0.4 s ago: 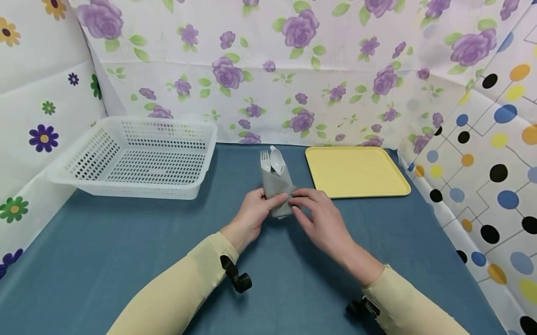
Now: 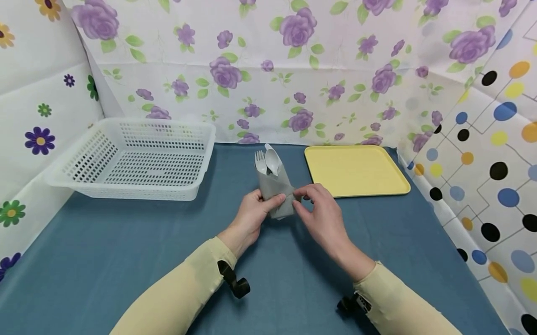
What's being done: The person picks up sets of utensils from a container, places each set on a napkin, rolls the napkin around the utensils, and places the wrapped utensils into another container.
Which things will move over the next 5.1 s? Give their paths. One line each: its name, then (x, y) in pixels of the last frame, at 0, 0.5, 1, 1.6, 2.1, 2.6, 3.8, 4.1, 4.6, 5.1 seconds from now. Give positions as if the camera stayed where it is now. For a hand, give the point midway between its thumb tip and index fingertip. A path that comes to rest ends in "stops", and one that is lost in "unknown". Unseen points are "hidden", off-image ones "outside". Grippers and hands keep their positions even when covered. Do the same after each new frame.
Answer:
gray napkin bundle with white utensils: (274, 182) (273, 181) (271, 181) (271, 182) (266, 179) (264, 178) (266, 178) (267, 177) (267, 175) (264, 174)
left hand: (280, 192) (278, 190) (278, 191) (278, 190) (273, 187) stops
right hand: (290, 198) (290, 194) (290, 199) (292, 196) (291, 192) (282, 192) stops

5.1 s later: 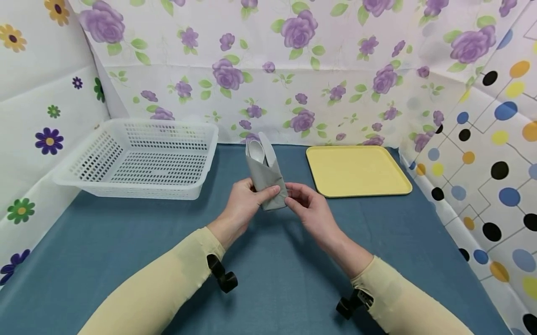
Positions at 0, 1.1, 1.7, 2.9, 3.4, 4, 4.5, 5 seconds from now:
gray napkin bundle with white utensils: (266, 173) (242, 158) (222, 149) (173, 143) (176, 151) (182, 159) (186, 163) (185, 165)
left hand: (273, 184) (246, 169) (227, 162) (179, 152) (178, 159) (182, 169) (184, 176) (184, 177)
right hand: (281, 192) (260, 195) (245, 196) (207, 195) (206, 193) unknown

